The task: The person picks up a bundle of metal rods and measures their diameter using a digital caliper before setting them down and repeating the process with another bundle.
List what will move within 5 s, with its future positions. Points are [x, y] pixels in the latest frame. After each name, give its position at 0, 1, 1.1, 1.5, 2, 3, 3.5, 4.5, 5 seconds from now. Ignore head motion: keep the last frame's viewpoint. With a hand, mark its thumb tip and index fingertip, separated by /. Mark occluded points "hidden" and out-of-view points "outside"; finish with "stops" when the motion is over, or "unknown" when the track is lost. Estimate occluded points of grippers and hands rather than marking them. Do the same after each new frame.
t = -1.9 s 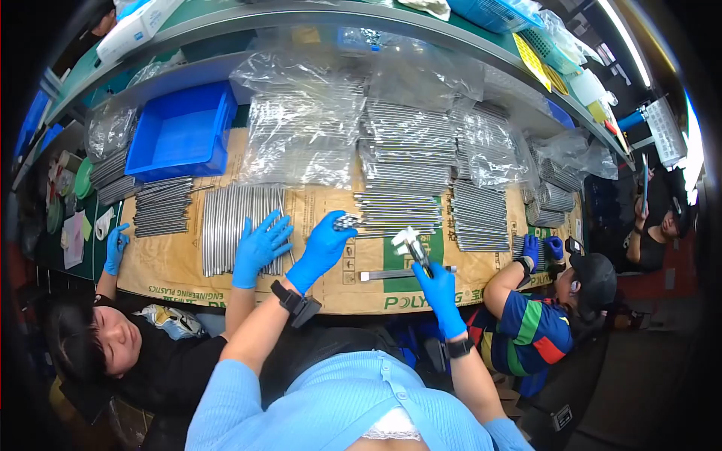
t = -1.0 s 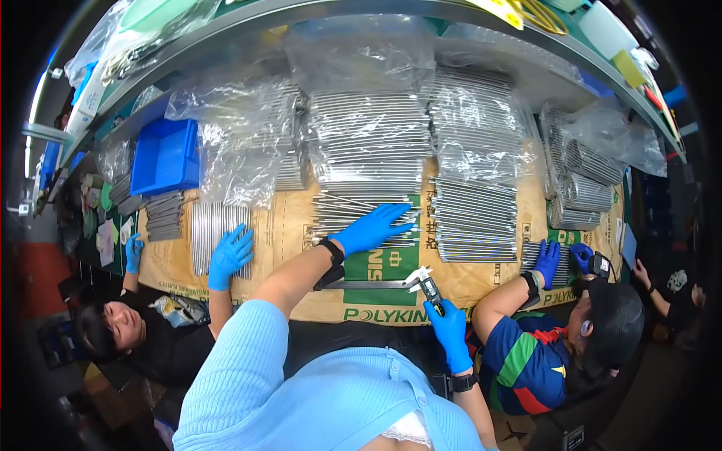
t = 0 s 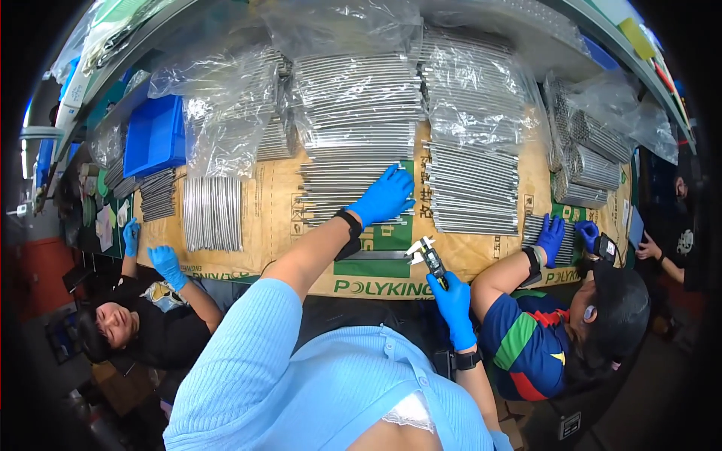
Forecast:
digital caliper: [432, 260] [410, 255] [397, 253] [343, 280] [322, 318] [359, 303] [293, 241] [302, 209] [286, 213]
bundle of metal rods: hidden [241, 203] [239, 203] [249, 195] [256, 188] [242, 213] [292, 261] [253, 238] [251, 244]
left hand: [410, 201]/[414, 187] [253, 214]/[236, 215] [249, 215]/[231, 217] [260, 209]/[246, 211] [262, 207]/[256, 207] [251, 229]/[255, 218] [308, 270]/[312, 257] [257, 231]/[261, 219] [254, 234]/[258, 222]
right hand: [430, 278]/[440, 281] [408, 273]/[417, 274] [396, 274]/[406, 274] [339, 299]/[353, 295] [318, 330]/[330, 330] [338, 319]/[344, 315] [267, 255]/[271, 241] [308, 232]/[315, 215] [291, 240]/[313, 213]

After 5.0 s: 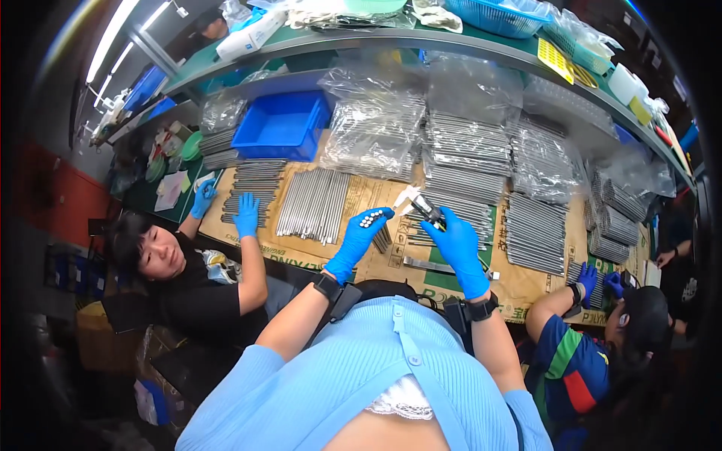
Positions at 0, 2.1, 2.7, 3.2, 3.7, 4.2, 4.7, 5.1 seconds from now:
digital caliper: [422, 205] [411, 203] [415, 203] [408, 196] [407, 208] [408, 207] [406, 193] [397, 197]
left hand: [385, 218]/[390, 210] [389, 222]/[389, 212] [386, 228]/[387, 217] [393, 225]/[395, 214] [391, 220]/[386, 209] [391, 224]/[389, 212] [384, 239]/[388, 227] [379, 228]/[382, 218]
right hand: [422, 225]/[439, 212] [409, 219]/[430, 220] [413, 220]/[438, 224] [404, 214]/[426, 213] [406, 224]/[428, 225] [409, 224]/[432, 226] [408, 210]/[430, 209] [394, 215]/[416, 213]

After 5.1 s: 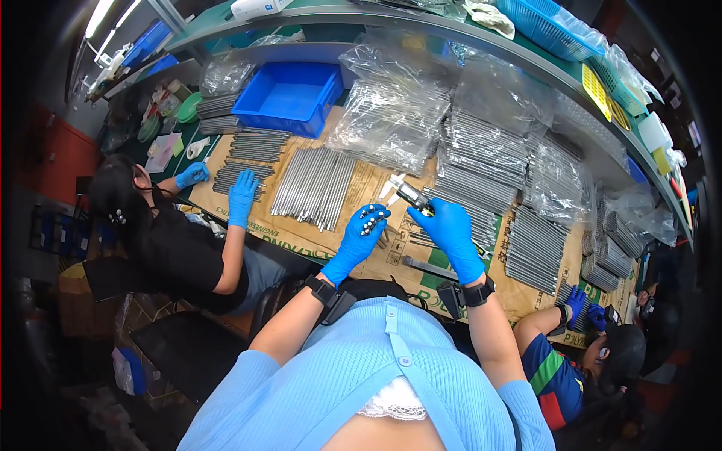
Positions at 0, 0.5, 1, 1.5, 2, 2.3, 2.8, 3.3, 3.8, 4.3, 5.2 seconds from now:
digital caliper: [411, 195] [412, 206] [422, 200] [418, 195] [427, 194] [440, 197] [414, 198] [411, 206] [412, 205] [433, 198] [406, 208]
bundle of metal rods: [372, 225] [373, 225] [370, 231] [380, 227] [387, 222] [369, 211] [380, 214] [381, 217] [382, 216] [376, 226] [379, 212]
left hand: [385, 224]/[389, 213] [385, 222]/[384, 209] [383, 234]/[389, 221] [394, 231]/[399, 213] [400, 224]/[403, 206] [372, 199]/[373, 187] [388, 210]/[388, 197] [391, 217]/[390, 203] [393, 220]/[393, 205] [389, 232]/[397, 213] [388, 213]/[386, 198]
right hand: [406, 214]/[427, 215] [412, 226]/[433, 227] [423, 220]/[446, 218] [419, 214]/[441, 213] [426, 212]/[444, 216] [439, 214]/[454, 221] [412, 215]/[429, 218] [410, 224]/[432, 230] [412, 224]/[433, 230] [435, 219]/[458, 222] [403, 226]/[421, 230]

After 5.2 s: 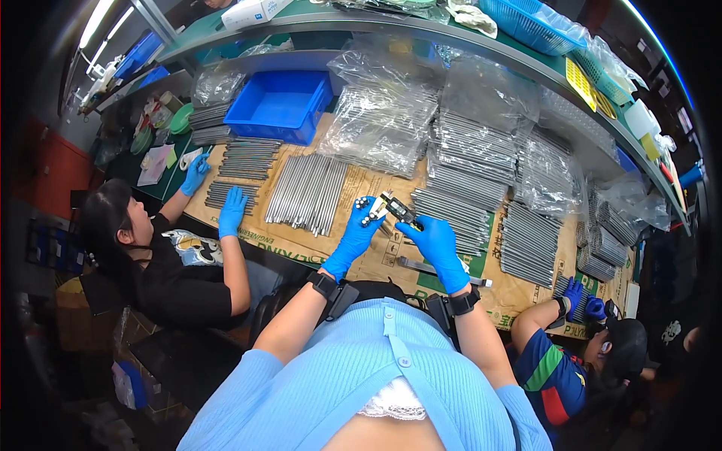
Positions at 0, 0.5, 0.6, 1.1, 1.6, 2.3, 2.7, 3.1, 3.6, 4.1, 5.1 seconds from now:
digital caliper: [398, 210] [398, 208] [403, 206] [421, 194] [414, 188] [397, 209] [422, 201] [405, 198] [393, 215] [397, 217] [408, 196]
bundle of metal rods: [372, 215] [370, 218] [368, 219] [372, 230] [373, 214] [373, 213] [367, 223] [374, 220] [370, 211] [373, 214] [374, 218]
left hand: [381, 216]/[378, 202] [379, 219]/[378, 203] [378, 224]/[379, 205] [382, 237]/[392, 218] [382, 217]/[382, 195] [382, 219]/[378, 197] [379, 233]/[386, 214] [386, 228]/[392, 211] [381, 221]/[374, 197] [383, 222]/[377, 197] [384, 233]/[393, 214]
right hand: [397, 227]/[415, 232] [398, 225]/[417, 232] [404, 223]/[425, 230] [420, 213]/[443, 215] [408, 207]/[427, 209] [397, 225]/[418, 230] [424, 219]/[448, 223] [406, 213]/[426, 213] [393, 234]/[414, 237] [395, 236]/[420, 237] [408, 215]/[432, 215]

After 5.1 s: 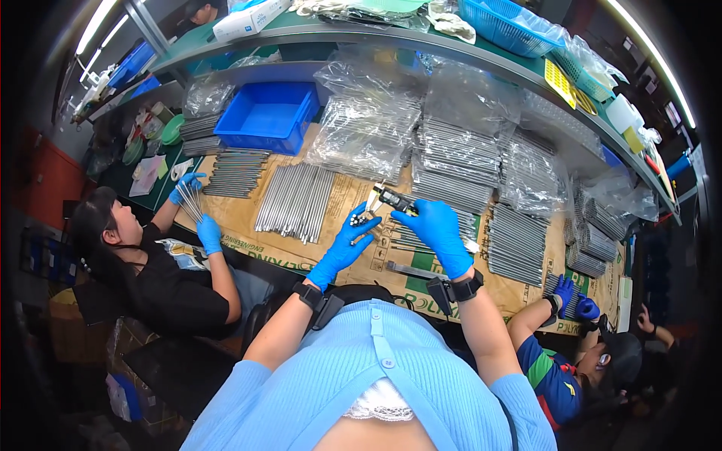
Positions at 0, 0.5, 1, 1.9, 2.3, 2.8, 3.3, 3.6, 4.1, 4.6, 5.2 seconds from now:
digital caliper: [394, 200] [382, 223] [382, 225] [385, 226] [416, 210] [411, 200] [458, 202] [495, 253] [488, 244] [449, 227] [433, 238]
bundle of metal rods: [361, 222] [361, 216] [364, 218] [365, 217] [364, 224] [362, 225] [409, 210] [429, 238] [423, 245] hidden hidden
left hand: [371, 237]/[379, 218] [373, 229]/[368, 202] [376, 232]/[374, 204] [380, 237]/[376, 206] [377, 246]/[380, 219] [378, 241]/[384, 224] [412, 222]/[420, 218] [451, 252]/[455, 251] [445, 263]/[460, 253] [325, 216]/[310, 212] [329, 222]/[318, 220]
right hand: [393, 217]/[418, 218] [383, 242]/[402, 241] [385, 246]/[407, 245] [389, 244]/[411, 244] [417, 230]/[440, 231] [410, 218]/[433, 221] [454, 217]/[463, 226] [489, 265]/[495, 272] [485, 258]/[490, 265] [447, 241]/[457, 249] [433, 251]/[443, 248]

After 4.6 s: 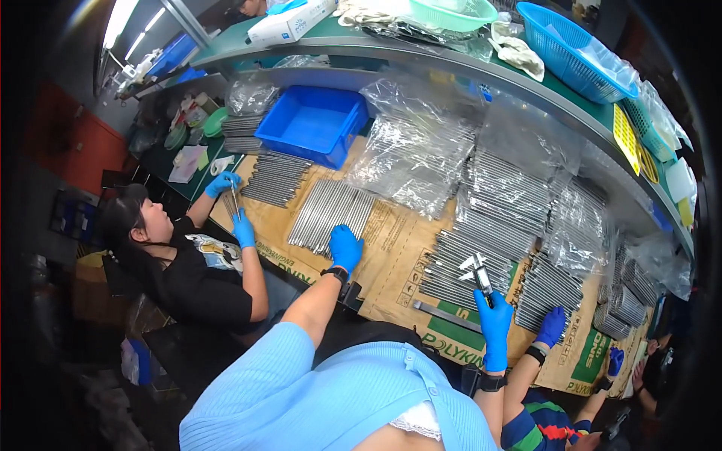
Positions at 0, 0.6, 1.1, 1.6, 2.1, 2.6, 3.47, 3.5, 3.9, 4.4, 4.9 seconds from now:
digital caliper: [482, 277] [463, 287] [434, 283] [395, 235] [420, 231] [413, 252] [403, 245] [399, 247] [408, 255] [409, 258] [418, 244]
bundle of metal rods: [358, 220] [361, 220] [359, 245] [395, 261] [383, 260] [375, 267] [371, 276] [374, 276] [373, 270] [375, 273] [370, 293]
left hand: [360, 237]/[344, 231] [364, 243]/[353, 239] [368, 256]/[366, 263] [401, 278]/[400, 266] [397, 259]/[397, 249] [386, 264]/[387, 253] [382, 275]/[386, 264] [384, 275]/[387, 264] [386, 268]/[385, 260] [387, 270]/[386, 259] [385, 288]/[391, 275]
right hand: [477, 293]/[485, 300] [460, 301]/[472, 298] [431, 302]/[439, 302] [377, 265]/[383, 253] [415, 253]/[422, 245] [411, 272]/[430, 273] [404, 264]/[428, 264] [402, 265]/[426, 264] [407, 273]/[429, 274] [408, 277]/[431, 279] [417, 266]/[440, 266]

